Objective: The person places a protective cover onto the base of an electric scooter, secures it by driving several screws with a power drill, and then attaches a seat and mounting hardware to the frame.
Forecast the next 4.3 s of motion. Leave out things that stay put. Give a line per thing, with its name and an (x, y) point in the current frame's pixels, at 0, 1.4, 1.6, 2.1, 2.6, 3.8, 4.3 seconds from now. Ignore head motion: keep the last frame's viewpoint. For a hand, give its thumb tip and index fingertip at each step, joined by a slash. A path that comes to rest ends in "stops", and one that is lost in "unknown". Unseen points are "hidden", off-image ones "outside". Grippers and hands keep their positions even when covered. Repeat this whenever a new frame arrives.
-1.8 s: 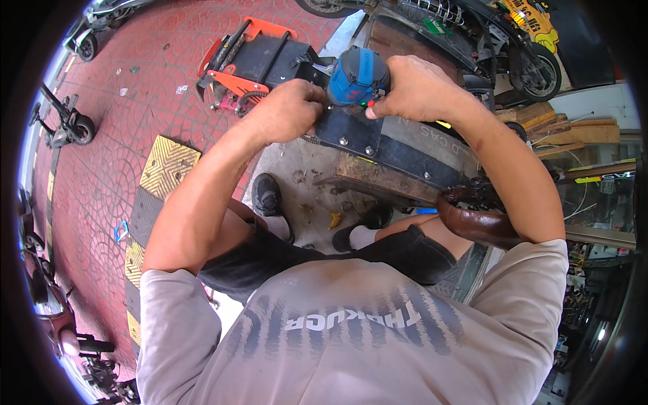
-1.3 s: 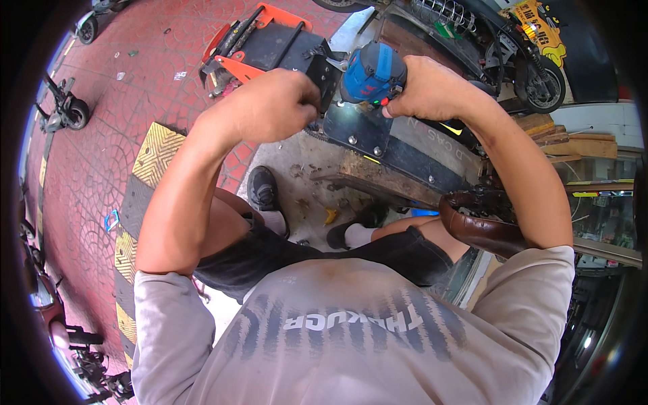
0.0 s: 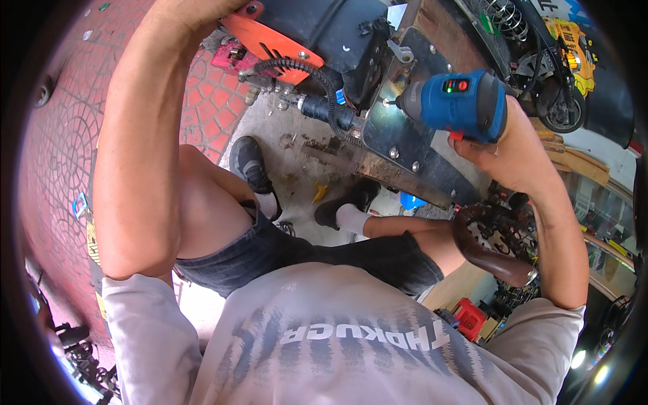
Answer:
blue cordless power drill: (456, 104) (440, 74) (474, 81) (459, 122) (448, 137) (446, 127) (437, 133)
left hand: outside (397, 90)/(396, 76) (414, 98)/(420, 85) (405, 146)/(413, 126) (393, 143)/(412, 124) (395, 151)/(405, 132) (393, 153)/(399, 140)
right hand: (456, 144)/(457, 118) (448, 120)/(463, 104) (464, 144)/(472, 115) (455, 178)/(465, 148) (461, 169)/(471, 143) (454, 165)/(461, 139) (454, 165)/(466, 138)

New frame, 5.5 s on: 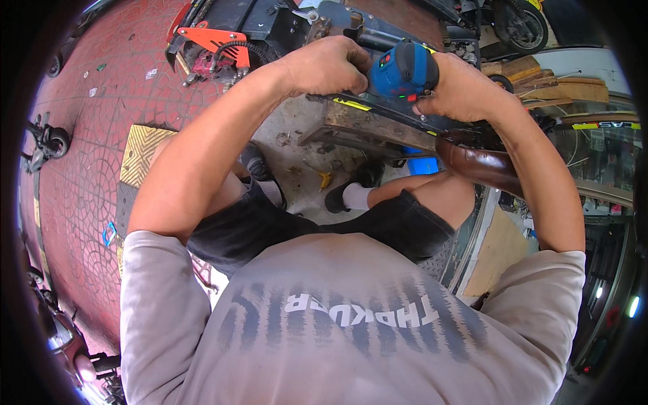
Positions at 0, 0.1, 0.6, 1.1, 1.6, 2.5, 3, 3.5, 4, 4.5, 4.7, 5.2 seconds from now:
blue cordless power drill: (404, 72) (402, 70) (404, 69) (402, 75) (428, 38) outside outside outside outside outside stops
left hand: (357, 86)/(367, 78) (357, 86)/(367, 79) (360, 92)/(362, 84) (363, 92)/(366, 82) (371, 57)/(377, 50) (377, 7)/(374, 11) (365, 8)/(369, 11) (363, 9)/(372, 11) (367, 9)/(374, 11) outside outside outside/(349, 0)
right hand: (425, 108)/(414, 80) (427, 106)/(415, 80) (429, 105)/(418, 79) (419, 109)/(421, 84) (440, 76)/(436, 44) (414, 23)/(420, 14) (419, 22)/(405, 7) (417, 19)/(407, 9) (418, 18)/outside (400, 12)/outside (396, 14)/(397, 2) (398, 7)/outside

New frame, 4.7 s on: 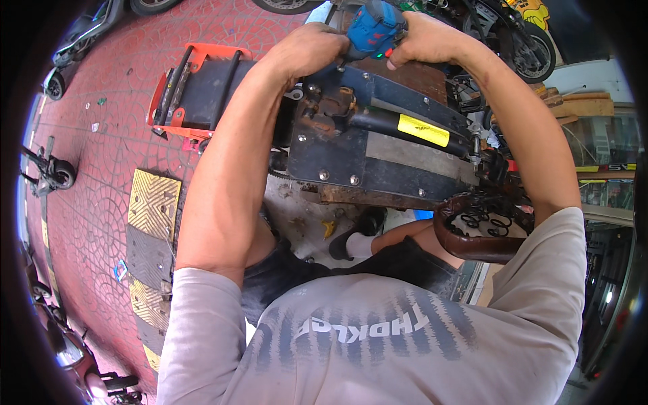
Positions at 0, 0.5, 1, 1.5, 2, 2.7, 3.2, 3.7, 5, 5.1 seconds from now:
blue cordless power drill: (377, 29) (374, 32) (376, 33) (375, 32) (374, 32) (354, 42) (344, 58) (339, 55) (528, 42) (612, 143)
left hand: (341, 48)/(342, 53) (338, 51)/(342, 52) (340, 49)/(342, 48) (339, 52)/(341, 52) (339, 56)/(338, 55) (307, 74)/(311, 66) (296, 60)/(305, 50) (339, 25)/(334, 62) outside/(389, 17) outside/(429, 3)
right hand: (394, 66)/(395, 48) (396, 60)/(382, 44) (399, 56)/(383, 41) (398, 51)/(393, 29) (396, 52)/(386, 20) (372, 80)/(359, 52) (380, 65)/(359, 36) (375, 74)/(364, 57) (503, 98)/(509, 50) (567, 176)/(587, 128)

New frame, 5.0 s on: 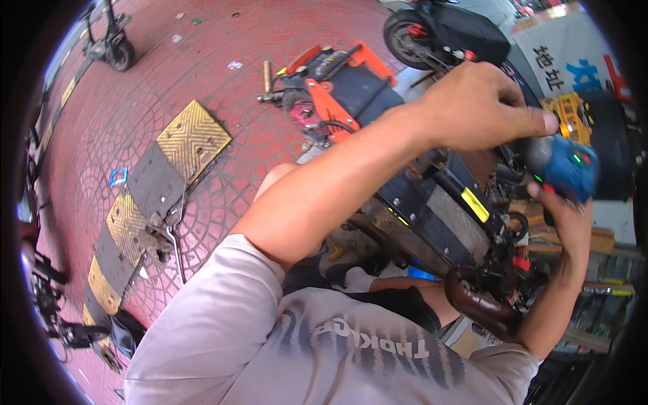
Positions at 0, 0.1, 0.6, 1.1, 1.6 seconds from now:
blue cordless power drill: (562, 168) (591, 238) (400, 352) (336, 323) hidden
left hand: (545, 122)/(511, 128) (558, 123)/(534, 135) (353, 42)/(347, 26) (340, 35)/(331, 23) (490, 53)/(483, 22)
right hand: (536, 194)/(549, 169) (557, 251)/(578, 228) (400, 346)/(397, 346) (335, 320)/(330, 315) (475, 360)/(474, 360)

